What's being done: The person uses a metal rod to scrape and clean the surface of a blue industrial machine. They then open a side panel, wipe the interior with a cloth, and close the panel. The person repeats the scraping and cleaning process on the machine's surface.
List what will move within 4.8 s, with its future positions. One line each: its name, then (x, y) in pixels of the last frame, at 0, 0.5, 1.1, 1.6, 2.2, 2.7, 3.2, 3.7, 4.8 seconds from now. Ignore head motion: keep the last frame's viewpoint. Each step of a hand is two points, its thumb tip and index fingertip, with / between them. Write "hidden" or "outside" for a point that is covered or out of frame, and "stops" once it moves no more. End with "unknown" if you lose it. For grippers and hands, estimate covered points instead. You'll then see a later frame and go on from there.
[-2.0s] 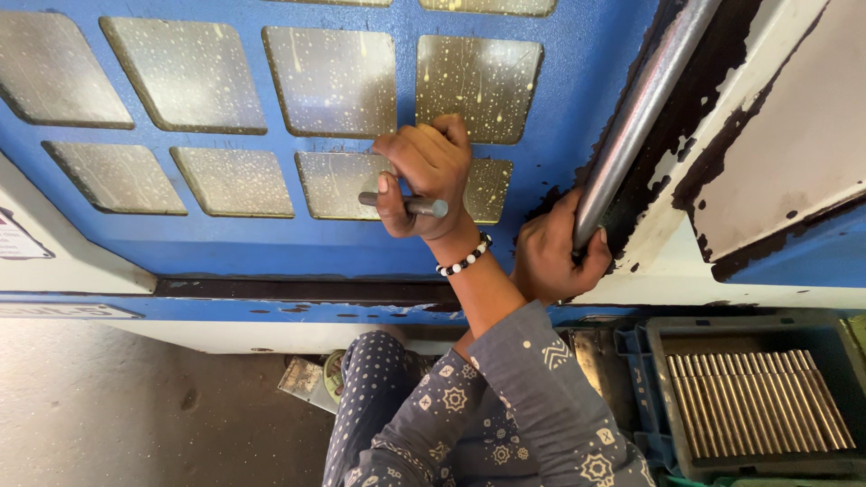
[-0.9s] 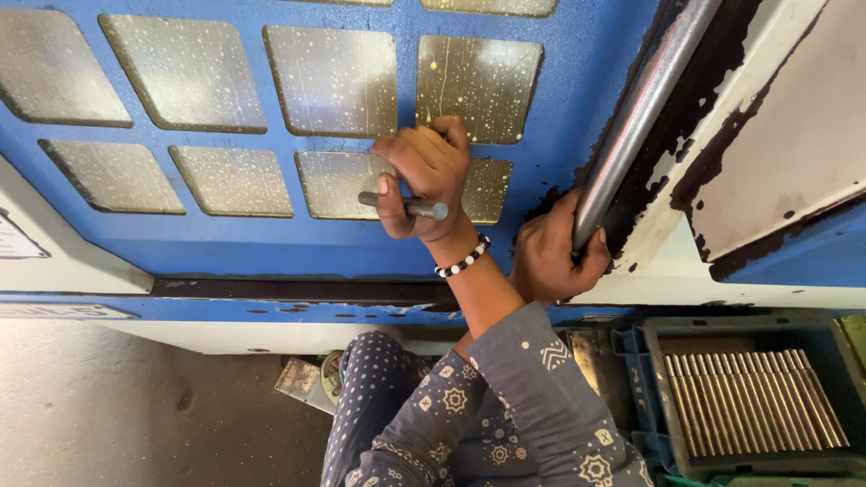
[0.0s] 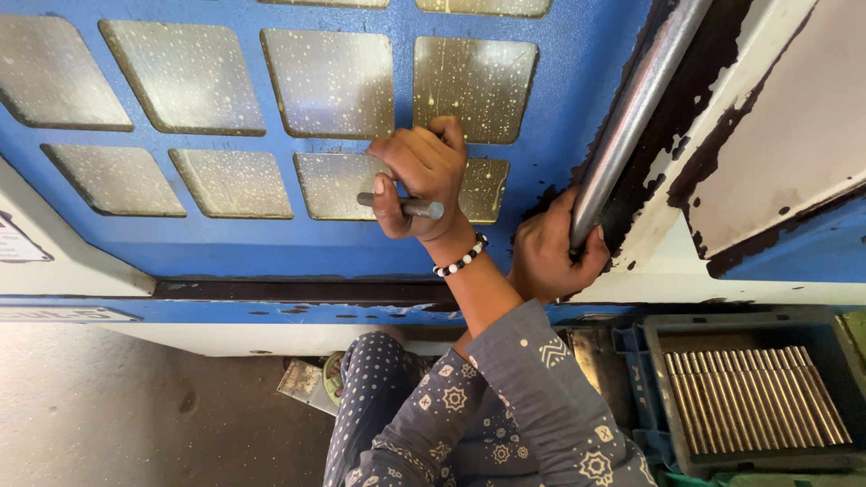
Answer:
short grey metal rod: (401, 204) (400, 205) (399, 206) (398, 206) (399, 206) (399, 206) (400, 206) (401, 204) (635, 92)
left hand: (596, 229)/(581, 185) (596, 228)/(580, 186) (595, 229)/(579, 187) (595, 230)/(579, 187) (594, 229)/(581, 185) (595, 230)/(580, 186) (596, 230)/(581, 186) (596, 231)/(580, 186) (593, 243)/(574, 202)
right hand: (373, 176)/(374, 156) (371, 178)/(374, 156) (371, 177)/(372, 156) (371, 179)/(372, 156) (371, 179)/(371, 156) (371, 178)/(372, 156) (372, 178)/(375, 157) (374, 174)/(375, 156) (753, 42)/(686, 35)

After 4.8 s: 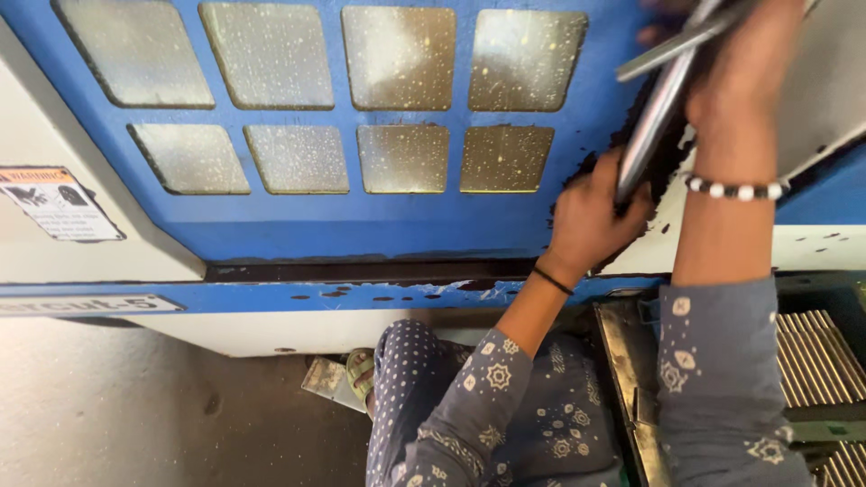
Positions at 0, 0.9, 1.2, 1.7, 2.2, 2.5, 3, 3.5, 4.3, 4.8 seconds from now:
short grey metal rod: (681, 42) (674, 116) (672, 122) (678, 123) (664, 140) (668, 130) (662, 132) (661, 134) (673, 139) (668, 138)
left hand: (642, 191)/(621, 155) (645, 195)/(621, 161) (645, 197)/(626, 162) (647, 199)/(627, 167) (656, 203)/(626, 170) (662, 199)/(627, 168) (660, 193)/(620, 171) (655, 191)/(622, 168) (650, 191)/(623, 163) (643, 193)/(620, 161)
right hand: outside (722, 16)/(674, 74) (735, 18)/(668, 77) (747, 18)/(670, 84) (711, 43)/(668, 88) (723, 35)/(670, 83) (724, 30)/(661, 82) (732, 29)/(664, 79) (754, 28)/(667, 76) (746, 29)/(664, 80)

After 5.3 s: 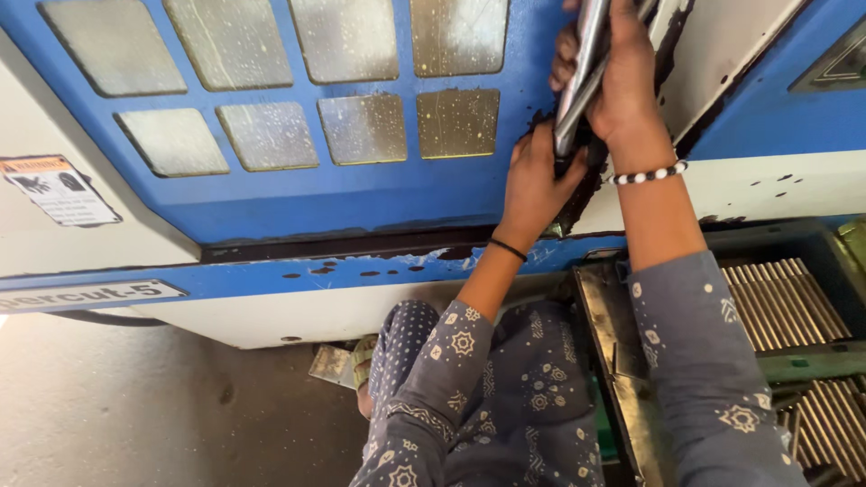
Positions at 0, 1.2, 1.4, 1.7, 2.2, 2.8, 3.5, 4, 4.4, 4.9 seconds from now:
short grey metal rod: (597, 74) (402, 157) (388, 165) (392, 169) (399, 170) (447, 165) (390, 199) (387, 205) (378, 221) (379, 223)
left hand: (585, 151)/(556, 124) (574, 153)/(554, 133) (570, 157)/(553, 136) (568, 157)/(547, 132) (568, 161)/(553, 144) (569, 164)/(551, 136) stops
right hand: outside/(577, 20) (362, 154)/(366, 130) (353, 164)/(367, 139) (355, 167)/(369, 143) (366, 159)/(375, 143) (431, 130)/(427, 144) (370, 188)/(388, 194) (366, 195)/(382, 200) (357, 211)/(374, 212) (357, 213)/(373, 214)

